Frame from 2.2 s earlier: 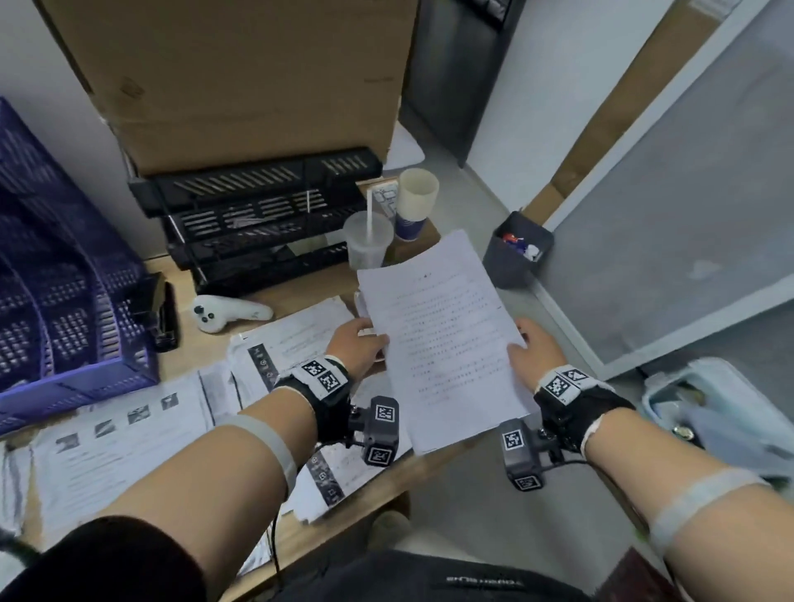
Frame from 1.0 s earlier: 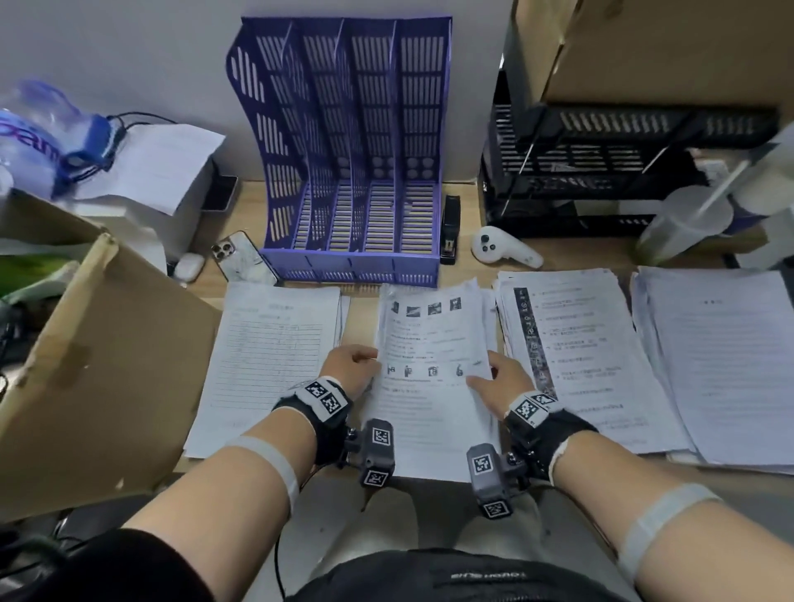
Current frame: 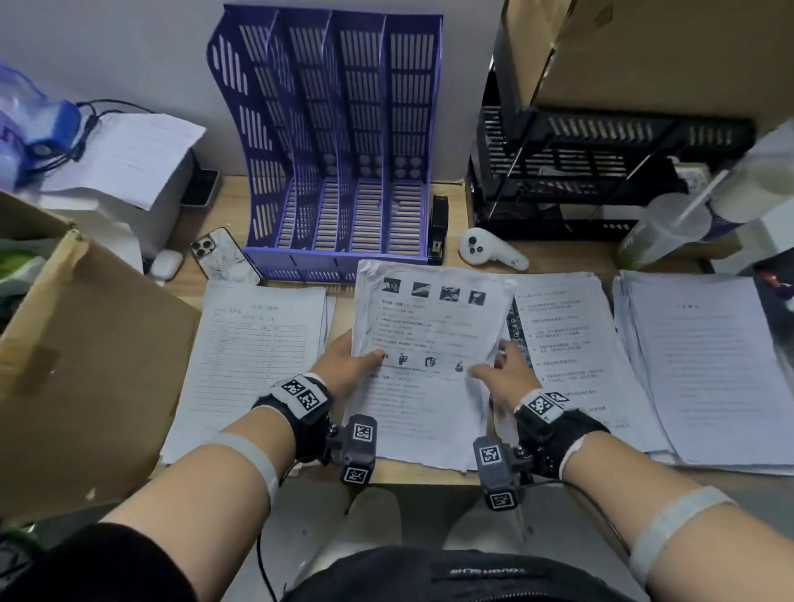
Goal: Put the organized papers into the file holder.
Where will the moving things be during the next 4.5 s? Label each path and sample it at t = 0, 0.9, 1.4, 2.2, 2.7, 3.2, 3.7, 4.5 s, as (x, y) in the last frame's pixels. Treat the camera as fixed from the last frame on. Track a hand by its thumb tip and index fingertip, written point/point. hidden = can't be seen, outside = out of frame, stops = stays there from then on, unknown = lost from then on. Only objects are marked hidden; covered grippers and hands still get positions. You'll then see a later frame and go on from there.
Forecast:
paper stack with small pictures: (426, 360) (377, 264) (177, 90) (217, 75) (272, 110) (235, 108) (249, 80) (251, 154)
paper stack with printed table: (248, 362) (248, 362) (248, 362) (248, 362) (248, 362) (248, 362) (248, 362) (284, 376)
left hand: (384, 352)/(387, 337) (360, 315)/(357, 299) (198, 207)/(215, 215) (260, 233)/(218, 167) (290, 255)/(269, 189) (245, 229)/(251, 221) (268, 209)/(273, 199) (236, 356)/(211, 340)
right hand: (472, 369)/(487, 344) (430, 265)/(420, 258) (103, 193)/(206, 153) (234, 89)/(225, 86) (274, 98)/(273, 106) (214, 98)/(217, 105) (240, 93)/(242, 110) (304, 350)/(327, 353)

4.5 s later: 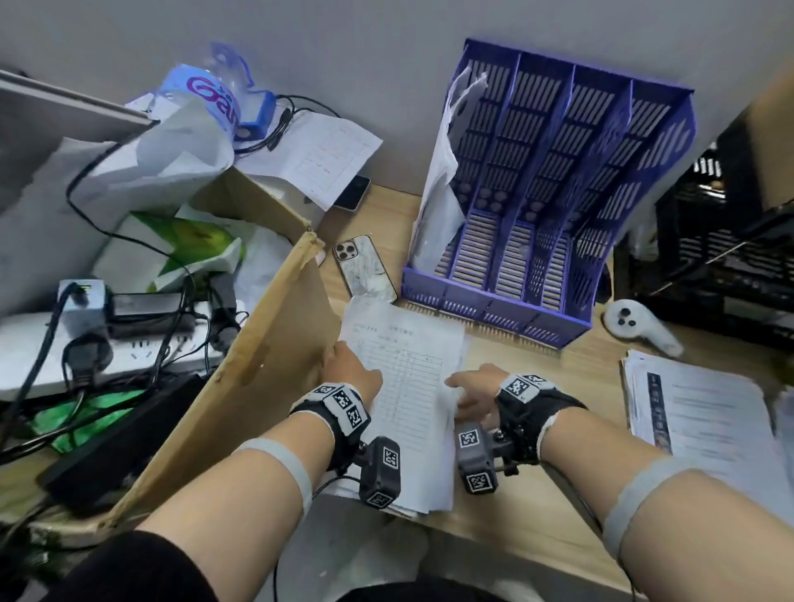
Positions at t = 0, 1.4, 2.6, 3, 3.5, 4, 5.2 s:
paper stack with printed table: (399, 397) (533, 323) (581, 166) (607, 144) (571, 129) (515, 129) (523, 172)
paper stack with black stripe: (701, 428) (701, 428) (701, 428) (701, 428) (701, 428) (701, 428) (728, 469)
left hand: (371, 370)/(344, 345) (471, 320)/(460, 299) (498, 311)/(479, 221) (503, 308)/(512, 222) (507, 264)/(493, 237) (479, 259)/(475, 262) (691, 441)/(674, 446)
right hand: (447, 385)/(462, 391) (552, 349)/(569, 318) (546, 204)/(543, 220) (570, 193)/(565, 200) (552, 159)/(545, 181) (492, 216)/(500, 219) (757, 486)/(775, 478)

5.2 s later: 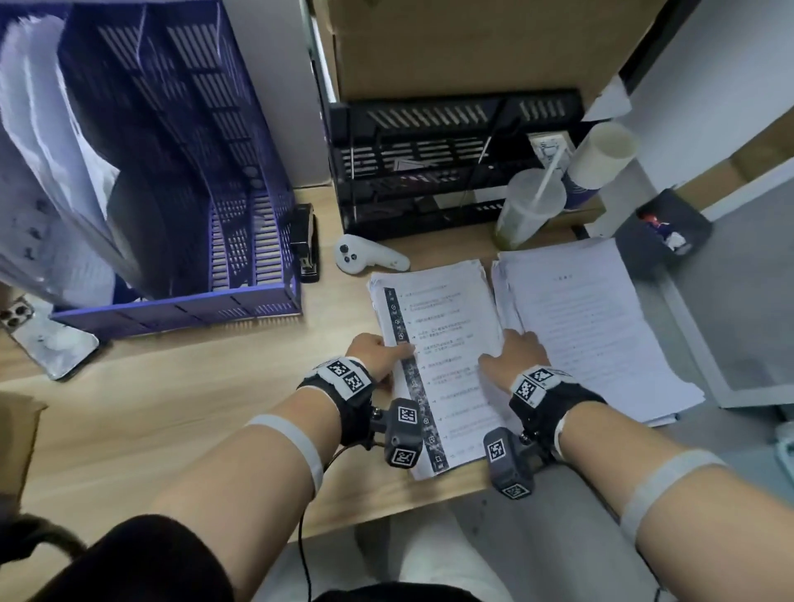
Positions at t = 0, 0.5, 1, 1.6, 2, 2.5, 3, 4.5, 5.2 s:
paper stack with plain text: (589, 325) (589, 325) (589, 325) (589, 325) (589, 325) (589, 325) (589, 325) (589, 325) (564, 334)
paper stack with black stripe: (443, 360) (392, 294) (352, 312) (240, 208) (146, 164) (111, 131) (79, 80) (179, 180) (179, 180)
left hand: (415, 349)/(404, 360) (355, 306)/(353, 286) (315, 334)/(316, 314) (193, 304)/(214, 271) (131, 258)/(154, 222) (135, 249)/(96, 194) (164, 260)/(141, 201) (435, 328)/(442, 332) (542, 331)/(521, 328)
right hand: (485, 357)/(506, 339) (438, 304)/(447, 281) (390, 337)/(396, 329) (75, 295)/(172, 291) (156, 241)/(183, 265) (127, 193)/(160, 205) (112, 176)/(101, 169) (480, 332)/(492, 301) (602, 351)/(615, 345)

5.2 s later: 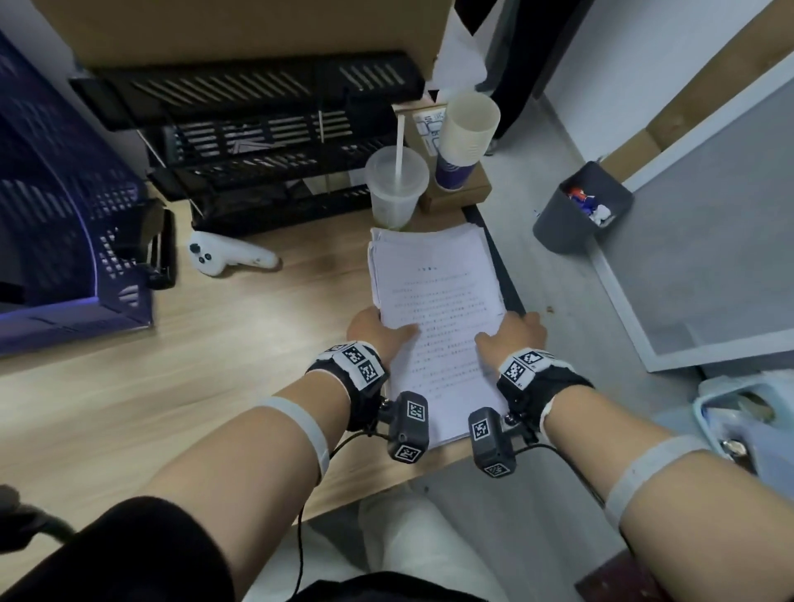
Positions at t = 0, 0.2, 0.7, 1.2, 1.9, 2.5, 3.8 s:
paper stack with plain text: (438, 325) (405, 343) hidden hidden hidden hidden hidden
left hand: (416, 324)/(400, 321) (392, 329)/(380, 310) (183, 294)/(172, 269) (132, 334)/(126, 329) (146, 338)/(151, 317) (26, 276)/(32, 272) outside
right hand: (485, 338)/(502, 330) (468, 344)/(479, 336) (305, 269)/(308, 253) (228, 336)/(222, 326) (233, 322)/(235, 329) outside outside

